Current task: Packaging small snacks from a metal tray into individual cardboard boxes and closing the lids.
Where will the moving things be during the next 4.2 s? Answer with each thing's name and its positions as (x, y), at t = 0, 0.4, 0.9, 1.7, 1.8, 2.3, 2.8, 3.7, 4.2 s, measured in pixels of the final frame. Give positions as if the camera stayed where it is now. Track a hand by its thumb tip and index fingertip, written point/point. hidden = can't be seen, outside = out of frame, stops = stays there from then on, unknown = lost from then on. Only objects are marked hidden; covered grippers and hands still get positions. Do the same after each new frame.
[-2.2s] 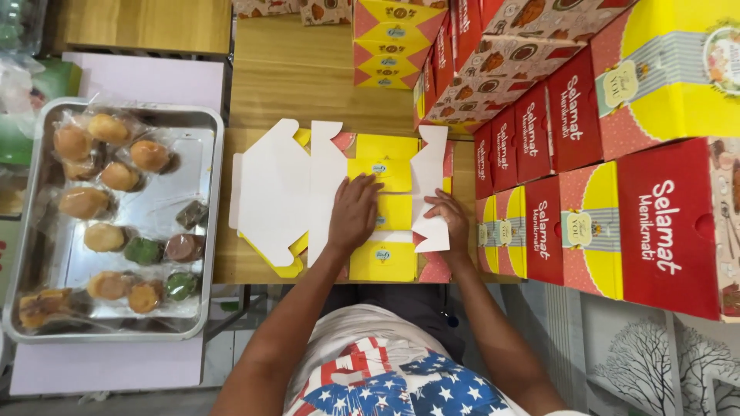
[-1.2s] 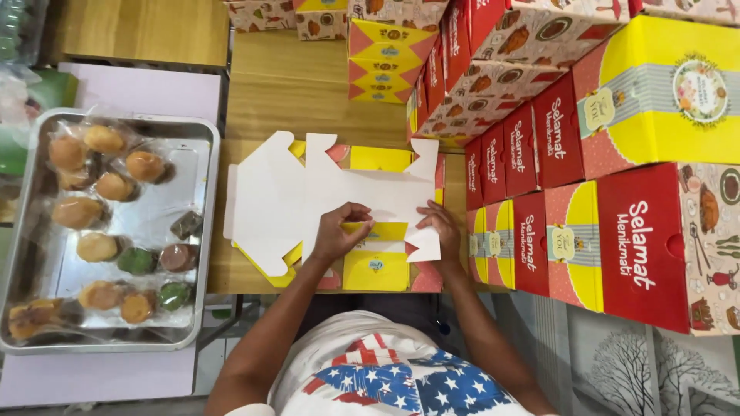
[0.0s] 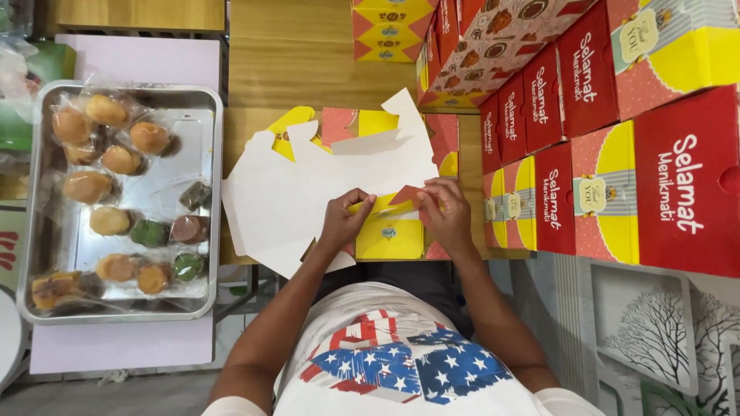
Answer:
cardboard snack box with white interior: (356, 176) (356, 171) (355, 177) (355, 173) (354, 170) (357, 164) (351, 160) (356, 150) (354, 147)
left hand: (376, 197)/(373, 208) (371, 195)/(373, 192) (320, 269)/(334, 237) (368, 213)/(367, 211) (365, 209)/(365, 209) (367, 218)/(380, 203) (278, 147)/(303, 132) (360, 200)/(364, 194) (364, 188)/(364, 192)
right hand: (421, 194)/(421, 193) (395, 203)/(394, 201) (397, 205)/(393, 204) (393, 204)/(387, 202) (395, 202)/(387, 197) (395, 210)/(394, 208) (441, 204)/(449, 182) (398, 201)/(393, 195) (386, 190)/(382, 187)

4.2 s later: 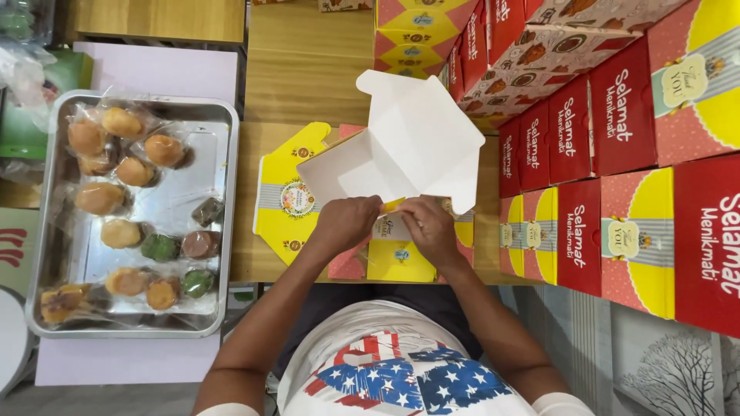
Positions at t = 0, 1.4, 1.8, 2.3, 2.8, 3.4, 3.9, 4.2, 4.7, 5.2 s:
cardboard snack box with white interior: (370, 168) (364, 175) (364, 175) (361, 180) (348, 203) (388, 189) stops
wrapped green snack: (208, 211) (208, 211) (208, 211) (208, 211) (208, 211) (208, 211) (208, 211) (209, 210) (211, 209) (205, 182)
left hand: (379, 210)/(378, 212) (346, 218)/(340, 224) (352, 223)/(347, 226) (382, 231)/(377, 210) (328, 226)/(303, 177) (344, 215)/(359, 178) (357, 205)/(355, 175) (247, 187)/(202, 167) (188, 206)/(187, 209) (152, 193)/(164, 193)
right hand: (401, 212)/(398, 209) (379, 211)/(376, 210) (381, 213)/(376, 211) (378, 225)/(387, 226) (407, 211)/(414, 183) (433, 219)/(437, 178) (428, 206)/(441, 174) (458, 213)/(467, 182) (453, 214)/(464, 182) (449, 221)/(455, 190)

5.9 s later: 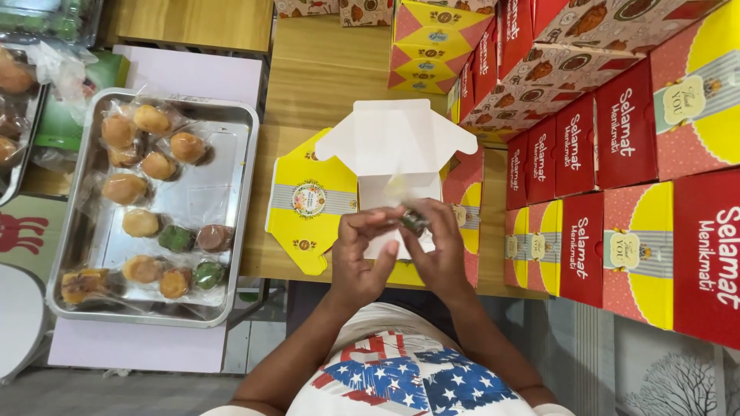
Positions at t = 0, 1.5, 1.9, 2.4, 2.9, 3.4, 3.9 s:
wrapped green snack: (413, 222) (397, 241) (389, 232) (397, 241) (409, 240) (390, 238) (386, 247)
left hand: (399, 242)/(385, 219) (393, 232)/(396, 203) (376, 207)/(386, 200) (396, 215)/(402, 215) (372, 212)/(380, 217) (374, 204)/(386, 217) (366, 209)/(373, 224)
right hand: (401, 230)/(412, 202) (396, 258)/(404, 221) (416, 233)/(414, 221) (420, 222)/(414, 206) (434, 211)/(434, 213) (423, 227)/(416, 225) (404, 238)/(404, 232)

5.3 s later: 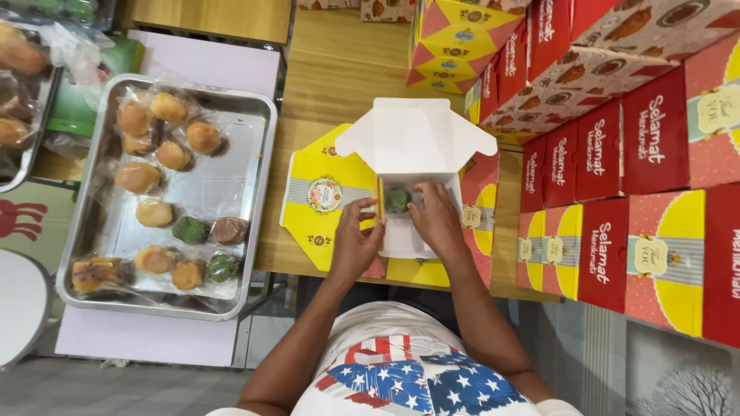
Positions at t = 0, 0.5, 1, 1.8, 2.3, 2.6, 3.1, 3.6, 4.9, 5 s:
wrapped round golden-brown bun: (205, 136) (205, 136) (221, 130) (422, 224) (423, 218) (432, 205) (414, 210) (424, 223) (412, 236) (411, 238)
left hand: (384, 221)/(375, 201) (263, 172)/(238, 153) (235, 138)/(211, 116) (408, 221)/(414, 207) (390, 208)/(398, 211) (418, 232)/(401, 212) (406, 218)/(401, 188) (407, 208)/(417, 205) (395, 196)/(397, 214) (392, 194)/(395, 214)
right hand: (411, 208)/(415, 191) (408, 213)/(412, 193) (418, 216)/(422, 197) (459, 201)/(439, 183) (478, 199)/(461, 183) (488, 195)/(474, 176) (483, 208)/(469, 172) (451, 208)/(430, 197) (434, 222)/(429, 217) (431, 226)/(426, 220)

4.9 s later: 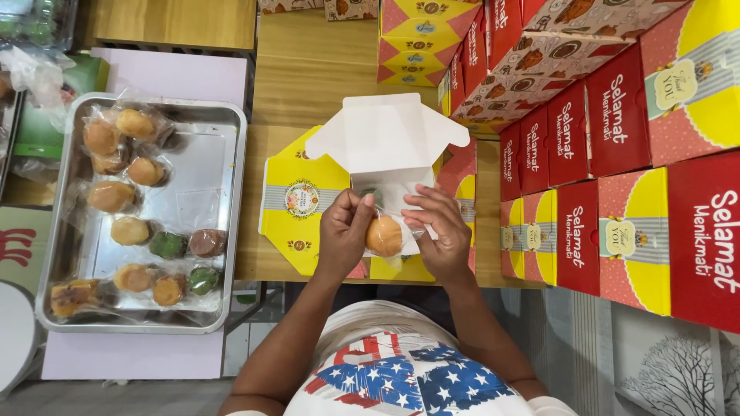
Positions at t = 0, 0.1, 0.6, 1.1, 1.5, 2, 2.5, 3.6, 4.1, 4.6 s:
wrapped round golden-brown bun: (385, 236) (384, 237) (381, 230) (372, 217) (367, 217) (370, 221) (387, 212) (371, 230) (371, 236) (371, 236)
wrapped pale yellow bun: (135, 122) (135, 122) (135, 122) (135, 122) (135, 122) (135, 122) (135, 122) (135, 122) (135, 122) (219, 147)
left hand: (366, 196)/(370, 214) (363, 194)/(368, 214) (355, 194)/(368, 209) (341, 185)/(360, 190) (332, 185)/(350, 184) (344, 187)/(356, 198) (378, 208)/(371, 195) (359, 224)/(359, 204) (172, 121)/(83, 66) (240, 167)/(213, 146)
right hand: (407, 219)/(401, 214) (405, 223)/(399, 218) (411, 219)/(396, 215) (398, 216)/(391, 200) (392, 227)/(395, 198) (375, 240)/(397, 184) (386, 228)/(395, 192) (367, 245)/(372, 219) (381, 232)/(381, 209) (383, 227)/(379, 203)

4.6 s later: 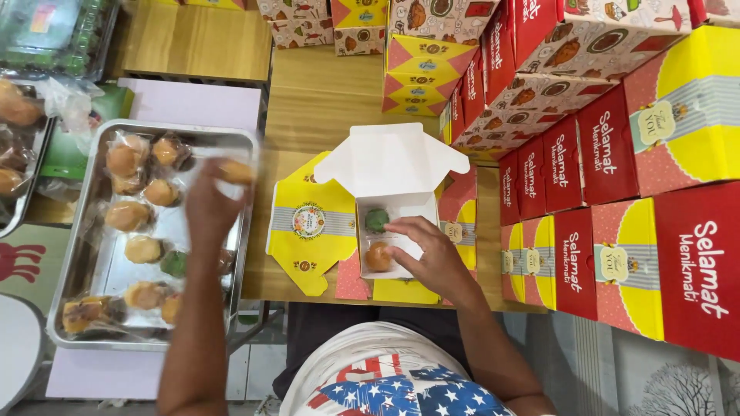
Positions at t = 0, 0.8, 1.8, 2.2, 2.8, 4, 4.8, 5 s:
wrapped pale yellow bun: (236, 172) (411, 231) (390, 257) (386, 252) (389, 252) (378, 258) (390, 243) (396, 239)
left hand: (253, 190)/(228, 170) (400, 246)/(391, 227) (411, 267)/(406, 247) (407, 255)/(401, 238) (377, 235)/(381, 243) (356, 223)/(367, 241) (386, 218)/(385, 229) (386, 220)/(383, 215)
right hand: (389, 249)/(385, 227) (408, 237)/(412, 213) (409, 236)/(405, 226) (412, 238)/(416, 212) (413, 235)/(416, 238) (391, 252)/(383, 243) (392, 254)/(394, 214) (405, 242)/(406, 212)

